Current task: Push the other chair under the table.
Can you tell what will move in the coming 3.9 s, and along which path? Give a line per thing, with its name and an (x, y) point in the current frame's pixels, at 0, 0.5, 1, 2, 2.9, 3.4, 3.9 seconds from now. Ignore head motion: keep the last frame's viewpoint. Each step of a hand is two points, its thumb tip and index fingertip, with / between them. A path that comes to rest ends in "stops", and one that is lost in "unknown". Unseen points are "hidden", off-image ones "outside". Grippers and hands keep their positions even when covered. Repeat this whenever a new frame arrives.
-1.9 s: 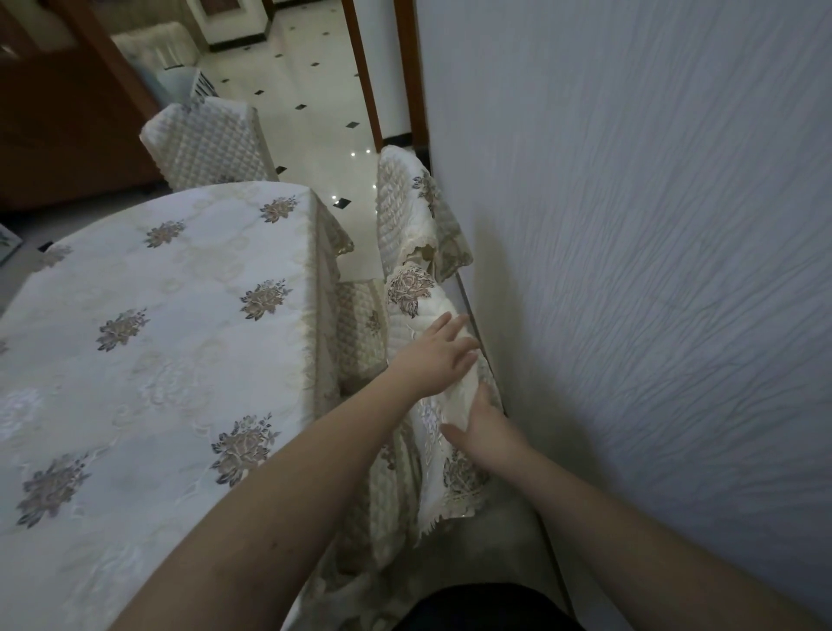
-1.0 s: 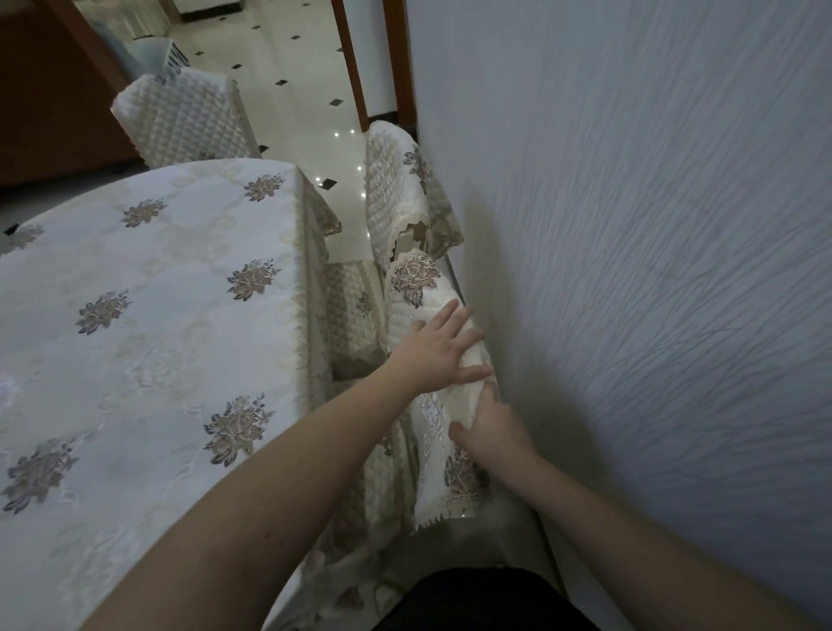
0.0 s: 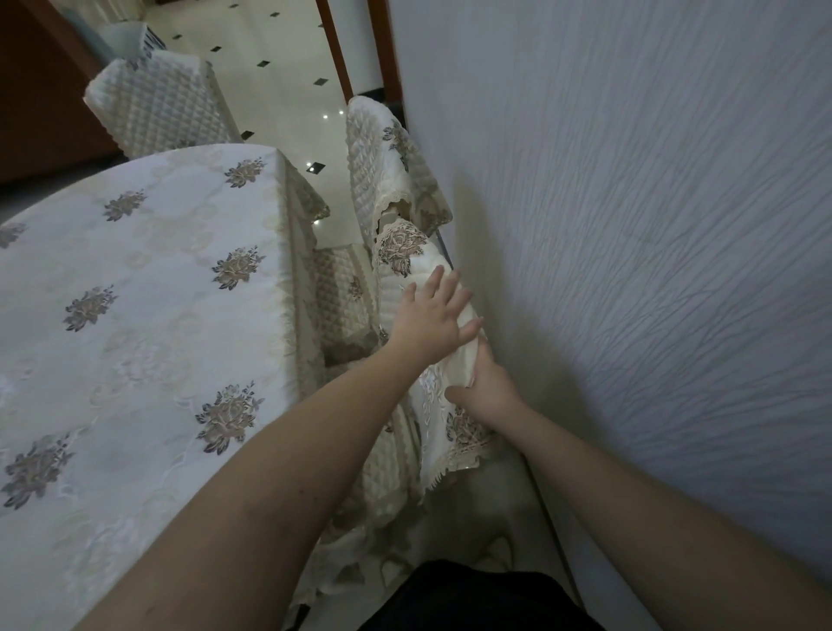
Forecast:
dining chair with cream quilted floral cover: (419, 358) (410, 359) (407, 368) (336, 420) (336, 420) hidden hidden
left hand: (477, 317)/(458, 297) (475, 323)/(465, 297) (465, 329)/(467, 293) (264, 404)/(250, 358) outside outside unknown
right hand: (446, 388)/(477, 322) (443, 393)/(476, 329) (438, 387)/(469, 343) (352, 402)/(374, 355) (67, 575)/(93, 494) outside outside

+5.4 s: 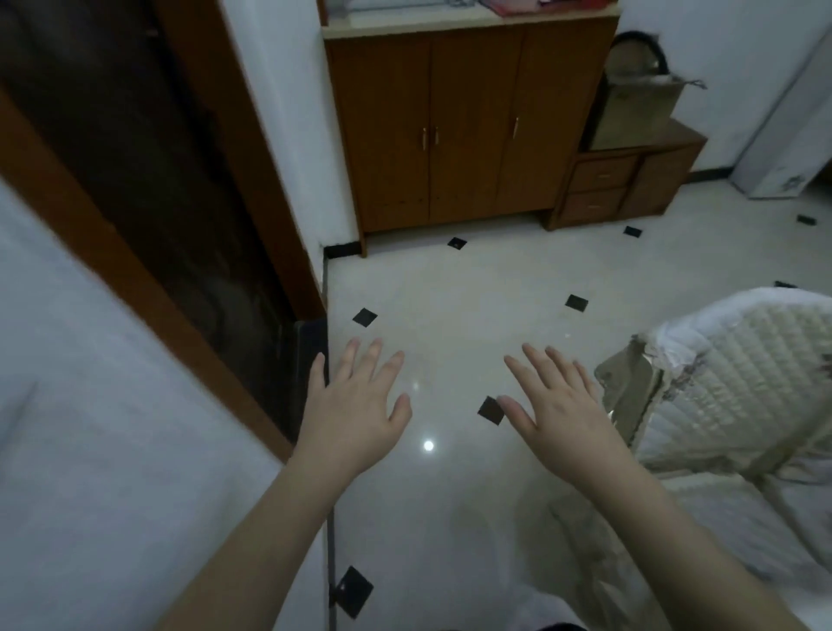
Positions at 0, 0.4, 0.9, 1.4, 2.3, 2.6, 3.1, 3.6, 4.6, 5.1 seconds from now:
left hand: (406, 388)/(400, 342) (506, 248)/(504, 229) (519, 153)/(516, 151) (619, 90)/(625, 92) outside outside outside outside outside outside
right hand: (505, 394)/(509, 350) (558, 266)/(570, 256) (564, 169)/(577, 165) (649, 116)/(669, 118) outside outside outside outside outside outside

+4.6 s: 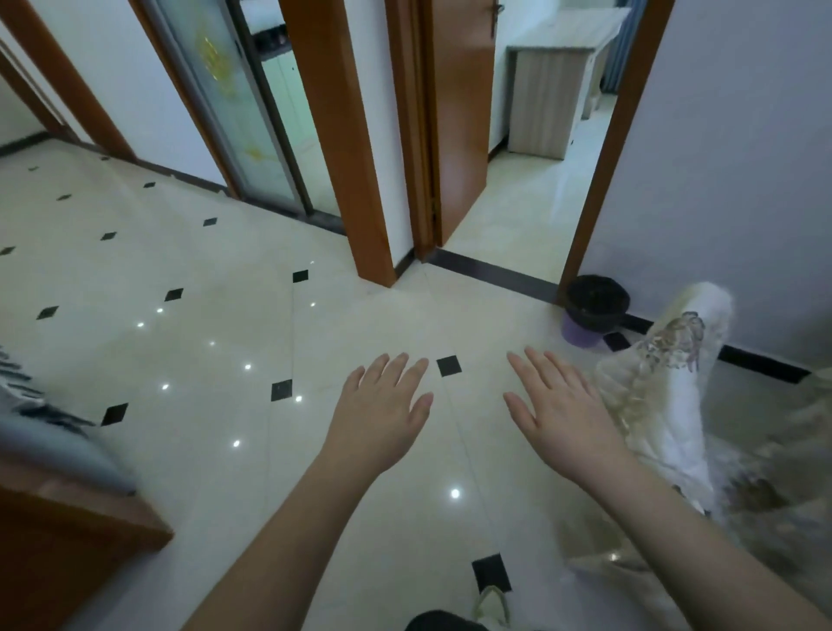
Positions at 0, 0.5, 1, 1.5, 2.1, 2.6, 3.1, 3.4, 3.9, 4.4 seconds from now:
left hand: (426, 388)/(423, 349) (462, 239)/(463, 221) (538, 159)/(547, 152) (677, 131)/(689, 125) (808, 104)/(824, 115) outside outside outside outside outside
right hand: (509, 387)/(514, 348) (510, 249)/(521, 224) (556, 194)/(573, 183) (701, 158)/(730, 152) outside outside outside outside outside outside

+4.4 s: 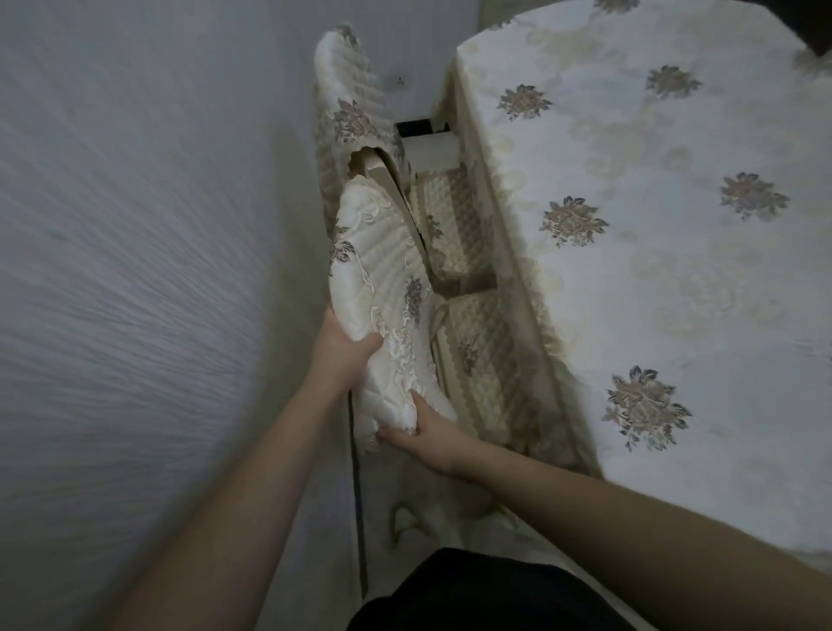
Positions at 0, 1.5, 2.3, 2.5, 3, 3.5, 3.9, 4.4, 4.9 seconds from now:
dining chair with cream quilted floral cover: (393, 306) (391, 300) (401, 298) (399, 295) (393, 293) (393, 289) (391, 294) (395, 305) (395, 305)
left hand: (381, 336)/(353, 300) (374, 337)/(342, 300) (387, 331)/(354, 290) (383, 330)/(350, 292) (377, 327)/(344, 285) (381, 327)/(348, 292) (381, 331)/(350, 296) (419, 377)/(386, 322) (538, 484)/(537, 421)
right hand: (369, 429)/(405, 386) (370, 427)/(395, 388) (386, 419)/(411, 378) (385, 418)/(409, 374) (373, 415)/(402, 378) (371, 422)/(400, 398) (368, 430)/(400, 399) (516, 426)/(521, 389) (678, 481)/(663, 419)

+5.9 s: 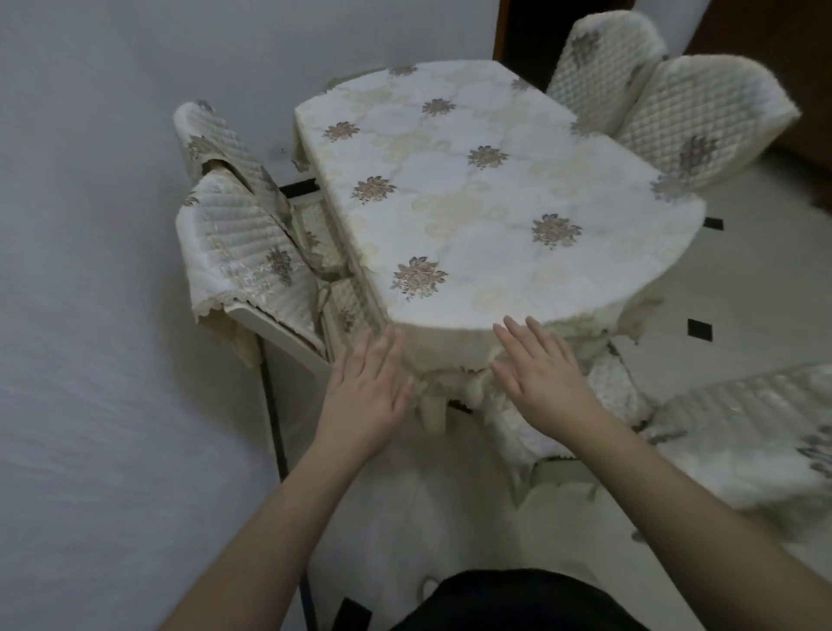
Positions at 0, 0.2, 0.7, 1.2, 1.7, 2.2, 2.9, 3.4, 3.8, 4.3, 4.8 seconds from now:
dining chair with cream quilted floral cover: (715, 442) (715, 442) (715, 442) (715, 442) (728, 449) (712, 441) (704, 437) (706, 441) (709, 447) (727, 434) (730, 432)
left hand: (409, 377)/(399, 332) (467, 380)/(457, 330) (793, 479)/(767, 409) outside/(801, 435) (810, 500)/(750, 427) (780, 483)/(733, 455) (706, 484)/(689, 461) (692, 494)/(681, 472) (684, 494)/(679, 476) (700, 479)/(694, 462) (703, 470)/(692, 450)
right hand: (494, 359)/(498, 322) (571, 387)/(569, 341) outside outside outside outside/(826, 387) outside/(816, 403) outside/(813, 408) (827, 438)/(812, 414) outside/(821, 396) outside/(819, 396)

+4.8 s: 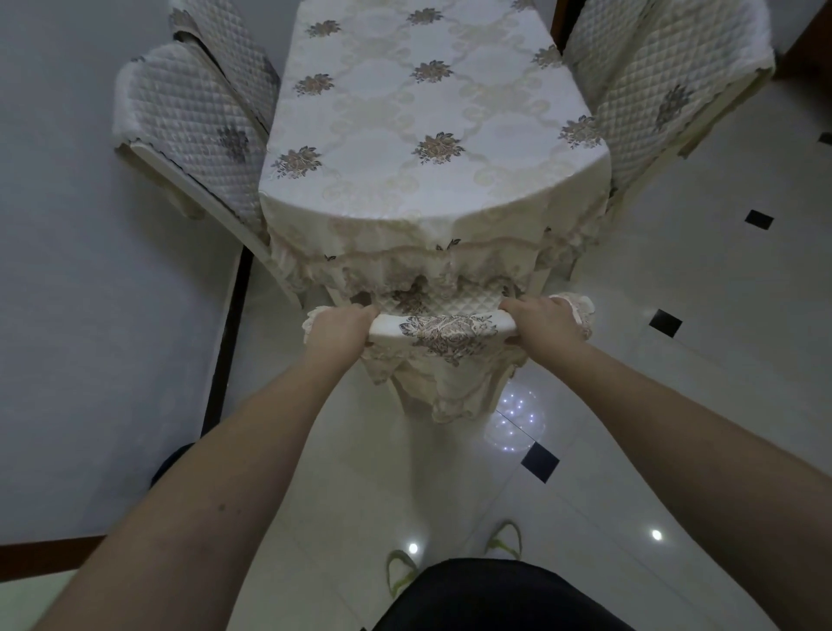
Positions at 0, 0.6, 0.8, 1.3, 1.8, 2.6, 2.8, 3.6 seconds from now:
left hand: (364, 334)/(367, 319) (359, 338)/(365, 323) (361, 338)/(366, 322) (368, 334)/(373, 318) (372, 335)/(375, 318) (369, 342)/(372, 323) (370, 342)/(367, 324) (422, 378)/(395, 326)
right hand: (509, 336)/(503, 313) (519, 341)/(506, 322) (519, 340)/(505, 321) (518, 334)/(510, 312) (519, 331)/(511, 312) (520, 334)/(508, 312) (518, 337)/(507, 314) (497, 377)/(503, 325)

